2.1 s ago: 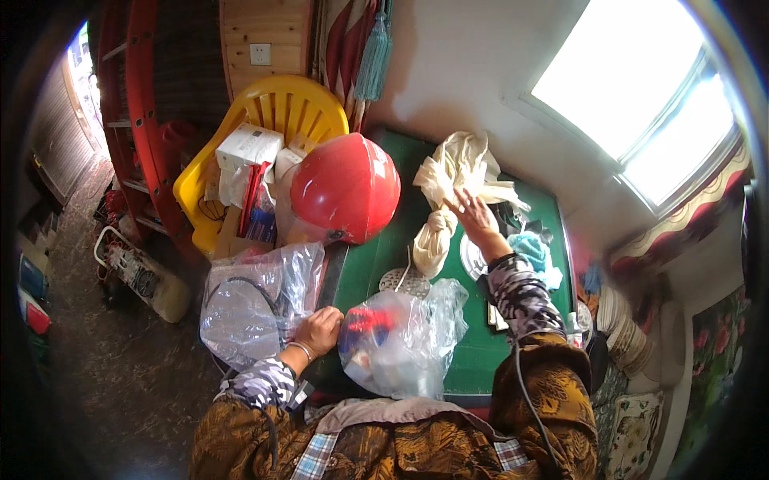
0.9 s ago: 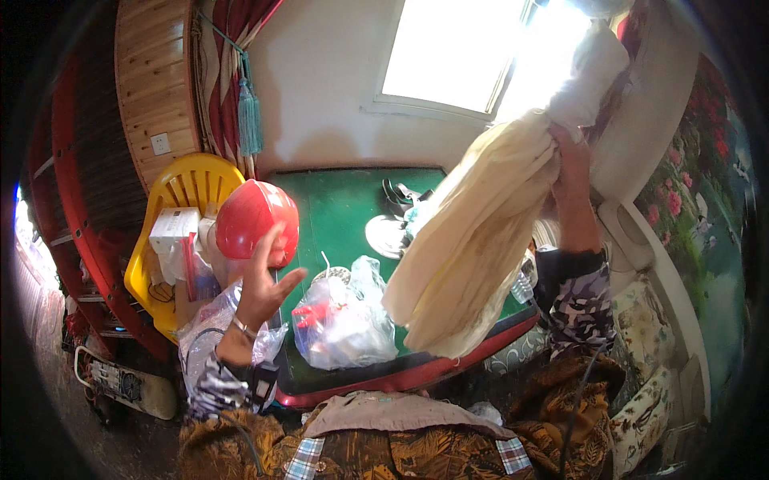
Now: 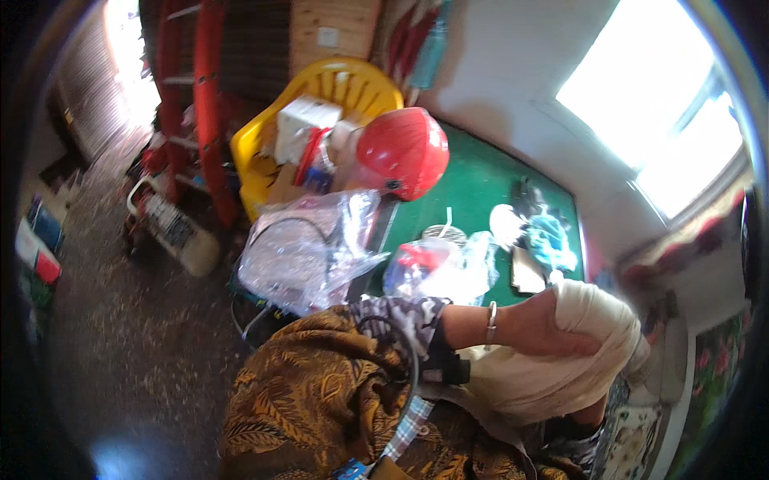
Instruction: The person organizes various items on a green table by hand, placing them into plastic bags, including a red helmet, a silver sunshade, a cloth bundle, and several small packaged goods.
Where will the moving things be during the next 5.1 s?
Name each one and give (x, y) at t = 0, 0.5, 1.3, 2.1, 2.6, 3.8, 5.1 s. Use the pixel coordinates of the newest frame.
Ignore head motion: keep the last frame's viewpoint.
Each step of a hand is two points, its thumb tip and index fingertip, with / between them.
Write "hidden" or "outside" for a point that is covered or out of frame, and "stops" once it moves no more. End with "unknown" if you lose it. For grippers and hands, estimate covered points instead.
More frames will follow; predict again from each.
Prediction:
knotted cream cloth bundle: (565, 354) (533, 288) (555, 266) (351, 274) (273, 248) hidden hidden
large clear plastic bag: (310, 250) (310, 250) (310, 250) (287, 234) (293, 233) (319, 235) (319, 235)
turquoise towel: (549, 241) (549, 241) (549, 241) (549, 241) (549, 241) (552, 241) (486, 348)
left hand: (591, 361)/(618, 326) (555, 236)/(550, 212) (353, 273)/(357, 239) (313, 242)/(314, 226) (355, 273)/(367, 241) (431, 264)/(445, 237) (401, 263)/(399, 244)
right hand: (607, 322)/(617, 303) (535, 344)/(539, 329) (499, 290)/(493, 272) (335, 243)/(331, 242) (318, 254)/(320, 252) (522, 264)/(539, 247) (544, 272)/(543, 267)

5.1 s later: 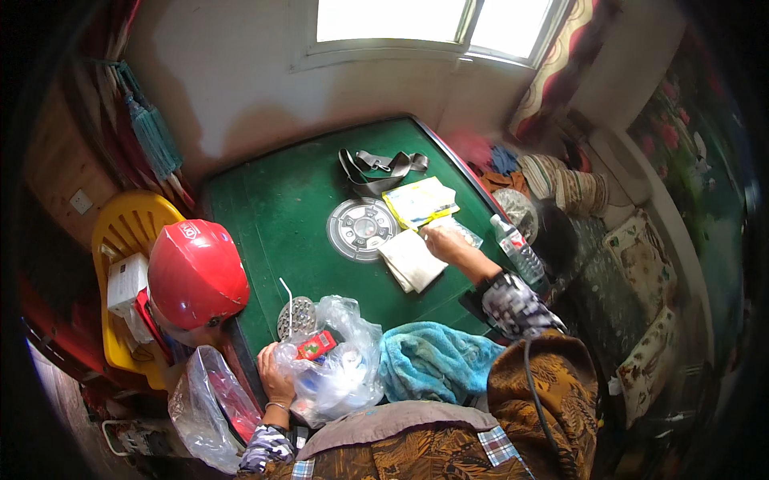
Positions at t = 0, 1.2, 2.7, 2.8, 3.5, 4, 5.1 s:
yellow and blue packet: (421, 202) (421, 272) (419, 279) stops
black strap: (376, 170) (376, 170) (376, 170) (376, 170) (376, 170) (375, 171) (574, 326)
white paper strip: hidden (429, 209) (438, 196) (438, 193) hidden hidden hidden
small yellow wrapper scrap: hidden (403, 219) (403, 219) (403, 219) (396, 221) (379, 198) (623, 291)
left hand: (290, 364)/(275, 347) (285, 364)/(272, 350) (278, 363)/(271, 353) (278, 363)/(272, 353) (273, 364)/(268, 355) (280, 366)/(272, 355) (307, 364)/(269, 295)
right hand: (428, 244)/(423, 238) (434, 260)/(430, 255) (429, 220)/(426, 218) (432, 209)/(430, 208) (412, 222)/(399, 213) (382, 196)/(379, 190) (607, 322)/(601, 298)

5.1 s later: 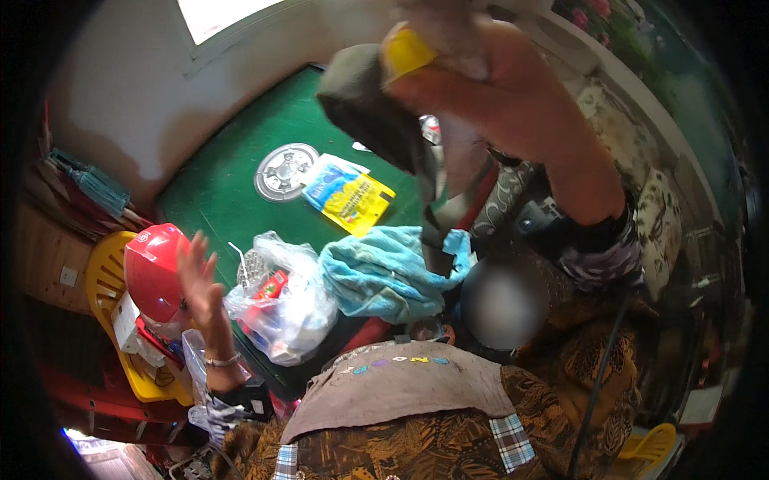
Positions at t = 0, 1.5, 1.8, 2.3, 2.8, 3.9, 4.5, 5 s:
large clear plastic bag: (202, 378) (202, 378) (202, 378) (202, 378) (202, 378) (207, 406) (211, 389) (227, 369)
black strap: (390, 126) (357, 235) (336, 239) (360, 262) (264, 296) hidden (226, 378) (226, 378)
left hand: (221, 285)/(188, 242) (357, 206)/(373, 188) (327, 218)/(338, 205) (358, 288)/(321, 248) (245, 367)/(216, 350) (211, 392)/(214, 390) (165, 426)/(169, 421) (186, 389)/(191, 386)
right hand: (393, 89)/(384, 74) (427, 327)/(396, 292) (416, 317)/(390, 308) (348, 278)/(329, 251) (259, 294)/(242, 285) (232, 367)/(228, 366) (242, 329)/(233, 327) (347, 189)/(346, 182)

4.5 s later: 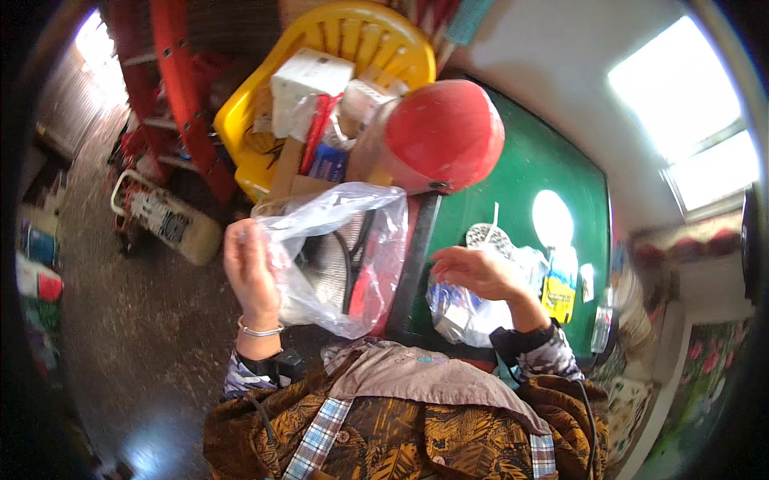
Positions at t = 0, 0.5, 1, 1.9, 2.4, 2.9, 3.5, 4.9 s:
large clear plastic bag: (333, 258) (362, 260) (354, 265) (345, 266) (357, 283) (332, 294) (350, 274) (339, 271)
yellow and blue packet: (559, 286) (559, 286) (541, 279) (546, 267) (516, 299) (337, 264) (321, 264) (321, 264)
small zip bag of metal parts: (586, 282) (586, 282) (586, 282) (586, 282) (586, 282) (586, 282) (586, 282) (561, 283)
left hand: (254, 231)/(264, 232) (334, 243)/(338, 245) (316, 278)/(319, 277) (328, 278)/(327, 272) (306, 288)/(311, 283) (298, 316)/(307, 308) (288, 278)/(294, 267) (286, 300)/(287, 290)
right hand: (442, 280)/(430, 262) (563, 298)/(564, 290) (548, 278)/(560, 273) (561, 269)/(559, 268) (541, 280)/(529, 271) (342, 236)/(337, 223) (531, 266)/(515, 256) (562, 287)/(555, 276)

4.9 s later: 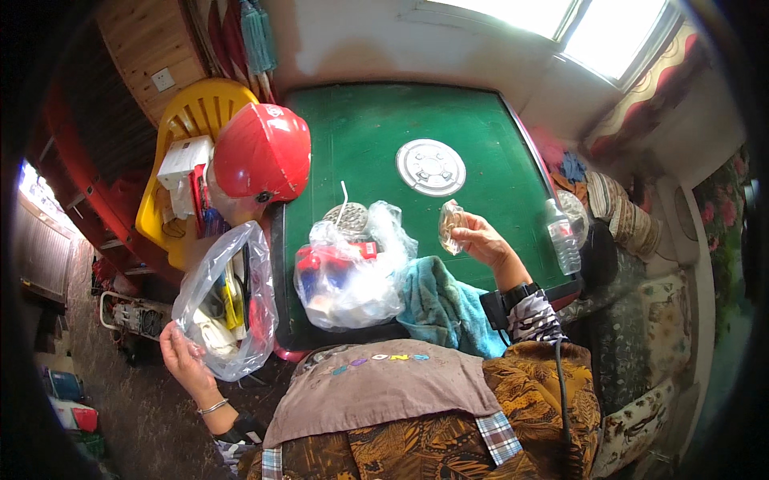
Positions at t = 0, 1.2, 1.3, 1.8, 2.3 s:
large clear plastic bag: (226, 302) (197, 317) (197, 318) (199, 317) (216, 304)
small zip bag of metal parts: (451, 227) (232, 323) (229, 323) (226, 316) hidden
left hand: (174, 331)/(175, 324) (168, 332)/(163, 320) (169, 333)/(163, 321) (170, 336)/(166, 324) (164, 334)/(159, 321)
right hand: (454, 230)/(443, 222) (246, 327)/(247, 320) (244, 325)/(245, 319) (242, 321)/(238, 317) (289, 306)/(269, 263)

